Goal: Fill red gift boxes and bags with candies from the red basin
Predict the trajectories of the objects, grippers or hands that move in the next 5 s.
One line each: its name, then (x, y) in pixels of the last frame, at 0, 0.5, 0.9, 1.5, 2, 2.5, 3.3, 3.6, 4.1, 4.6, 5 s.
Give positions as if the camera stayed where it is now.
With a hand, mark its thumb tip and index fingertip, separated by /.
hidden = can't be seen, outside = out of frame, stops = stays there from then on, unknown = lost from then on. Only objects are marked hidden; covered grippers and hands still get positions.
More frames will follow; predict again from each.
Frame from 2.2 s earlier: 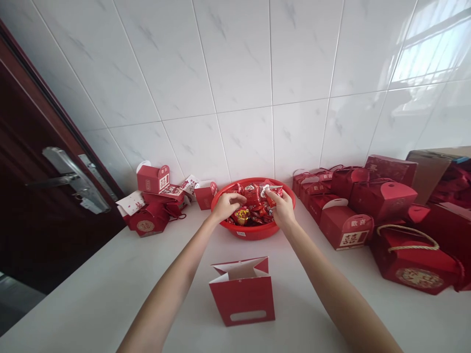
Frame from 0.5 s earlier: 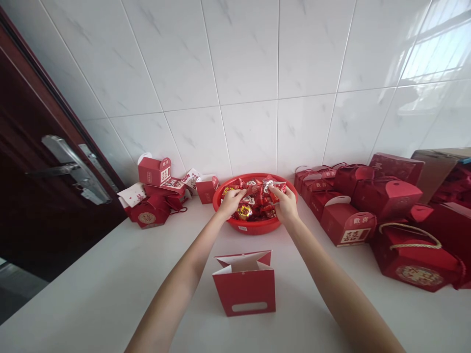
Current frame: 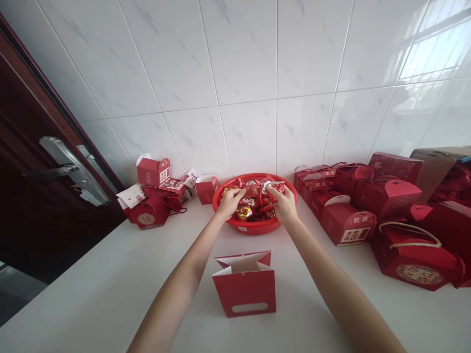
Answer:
red gift bag with window: (245, 285) (245, 285) (245, 285) (245, 285) (248, 279) (240, 249) (240, 249) (238, 253) (237, 254) (238, 256) (238, 260)
handful of red and white candy packets: (274, 189) (272, 189) (268, 190) (241, 210) (256, 204) (240, 216) (240, 215) (238, 221) (238, 223) (236, 226) (235, 228)
left hand: (248, 187)/(248, 196) (246, 189)/(248, 189) (238, 196)/(239, 191) (223, 229)/(232, 217) (231, 254)/(240, 248) (228, 248)/(234, 224) (227, 238)/(232, 211) (223, 239)/(231, 211) (221, 245)/(230, 215) stops
right hand: (268, 185)/(271, 185) (266, 185)/(269, 186) (262, 187)/(265, 187) (237, 218)/(240, 205) (250, 209)/(250, 196) (234, 220)/(238, 213) (242, 214)/(237, 211) (244, 218)/(236, 216) (246, 223)/(235, 221) (240, 224)/(232, 222) (234, 231)/(224, 229)

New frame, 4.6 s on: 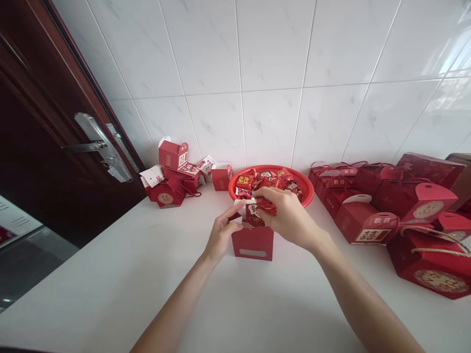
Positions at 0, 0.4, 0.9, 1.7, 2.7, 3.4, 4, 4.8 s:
red gift bag with window: (253, 240) (253, 243) (253, 241) (253, 238) (256, 247) (266, 264) (266, 265) hidden
handful of red and white candy packets: (258, 211) (256, 213) (259, 200) hidden hidden hidden hidden hidden
left hand: (241, 224)/(247, 201) (242, 224)/(247, 203) (241, 224)/(248, 201) (241, 223)/(245, 202) (248, 225)/(249, 217) (254, 233)/(254, 232) (253, 231)/(254, 223) (265, 239)/(264, 239)
right hand: (261, 209)/(254, 207) (255, 215)/(246, 212) (247, 199)/(249, 200) (256, 211)/(247, 207) (271, 227)/(279, 235) (280, 226)/(279, 235) (279, 230)/(279, 240) unknown

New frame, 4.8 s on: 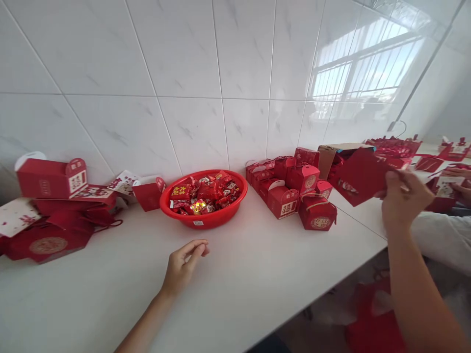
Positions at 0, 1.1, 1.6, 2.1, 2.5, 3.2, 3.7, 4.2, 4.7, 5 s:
red gift box with cord handles and gold emblem: (53, 235) (53, 235) (95, 235) (134, 235) (199, 247) (209, 253) (205, 259) (202, 267) (199, 270) (201, 270)
left hand: (206, 244)/(208, 245) (158, 233)/(166, 232) unknown

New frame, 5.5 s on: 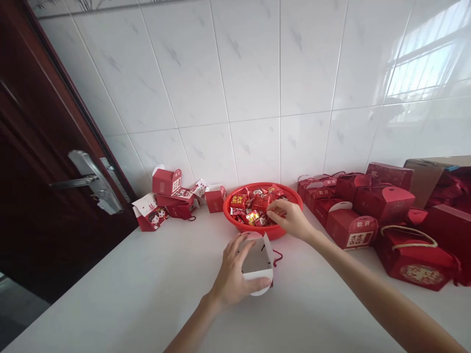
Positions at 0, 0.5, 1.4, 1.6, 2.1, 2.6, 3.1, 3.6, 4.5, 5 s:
red gift box with cord handles and gold emblem: (257, 263) (250, 266) (250, 266) (250, 266) (250, 266) (250, 266) (250, 266) (250, 266) (250, 274) (255, 276)
handful of red and yellow candy packets: hidden hidden (264, 189) (264, 188) (258, 192) (268, 190) (263, 191) (260, 194) (246, 242) (252, 242)
left hand: (268, 281)/(257, 243) (234, 260)/(239, 245) (241, 216)/(245, 214) (247, 210)/(244, 209) (252, 193)/(251, 191) (252, 216)/(256, 210) (246, 197)/(246, 193) (246, 196)/(244, 191) (229, 257)/(232, 252) (245, 275)/(239, 249)
right hand: (268, 213)/(266, 216) (248, 220)/(249, 218) (261, 193)/(263, 188) (263, 193)/(264, 185) (259, 190)/(261, 190) (262, 188)/(269, 191) (260, 190)/(263, 192) (257, 193)/(260, 190) (245, 252)/(253, 242) (254, 250)/(261, 241)

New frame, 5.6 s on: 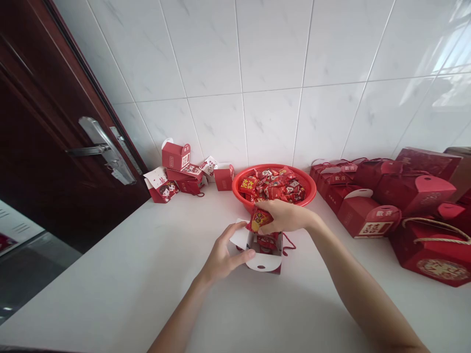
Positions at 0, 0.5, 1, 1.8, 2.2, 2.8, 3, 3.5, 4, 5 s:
red gift box with cord handles and gold emblem: (263, 251) (264, 250) (264, 248) (266, 248) (266, 261) (266, 261) (267, 261) (267, 262) (267, 258) (266, 264)
handful of red and yellow candy packets: (261, 223) (265, 244) (265, 245) hidden hidden hidden hidden hidden hidden hidden
left hand: (254, 249)/(248, 223) (255, 250)/(249, 224) (254, 248)/(248, 223) (258, 258)/(262, 242) (256, 253)/(257, 247) (256, 250)/(255, 244) (258, 248)/(256, 245) (258, 246)/(257, 246) (247, 251)/(251, 236) (241, 251)/(243, 236)
right hand: (261, 232)/(262, 222) (269, 243)/(268, 246) (278, 230)/(276, 229) (284, 249)/(274, 236) (283, 254)/(278, 241) (283, 236)/(277, 242) (283, 235)/(282, 245) (289, 251)/(279, 237) (280, 256)/(274, 249) (279, 227)/(276, 223)

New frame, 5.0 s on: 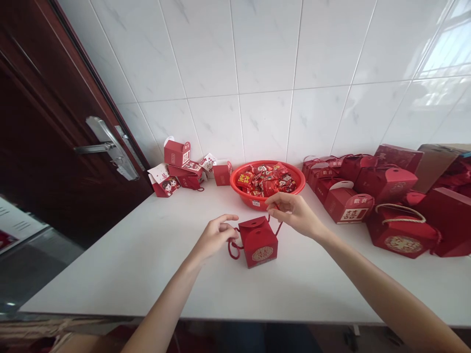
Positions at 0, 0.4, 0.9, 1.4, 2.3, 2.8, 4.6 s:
red gift box with cord handles and gold emblem: (258, 242) (261, 234) (281, 227) (317, 236) (365, 225) (357, 226) (351, 222)
left hand: (238, 232)/(239, 220) (243, 207)/(252, 192) (277, 216)/(270, 191) (311, 236)/(302, 211) (290, 246)/(292, 239) (286, 247)/(288, 241) (190, 152)/(189, 152)
right hand: (269, 210)/(266, 207) (261, 209)/(261, 205) (281, 198)/(277, 194) (335, 199)/(334, 199) (359, 221)/(368, 205) (353, 221)/(354, 204) unknown

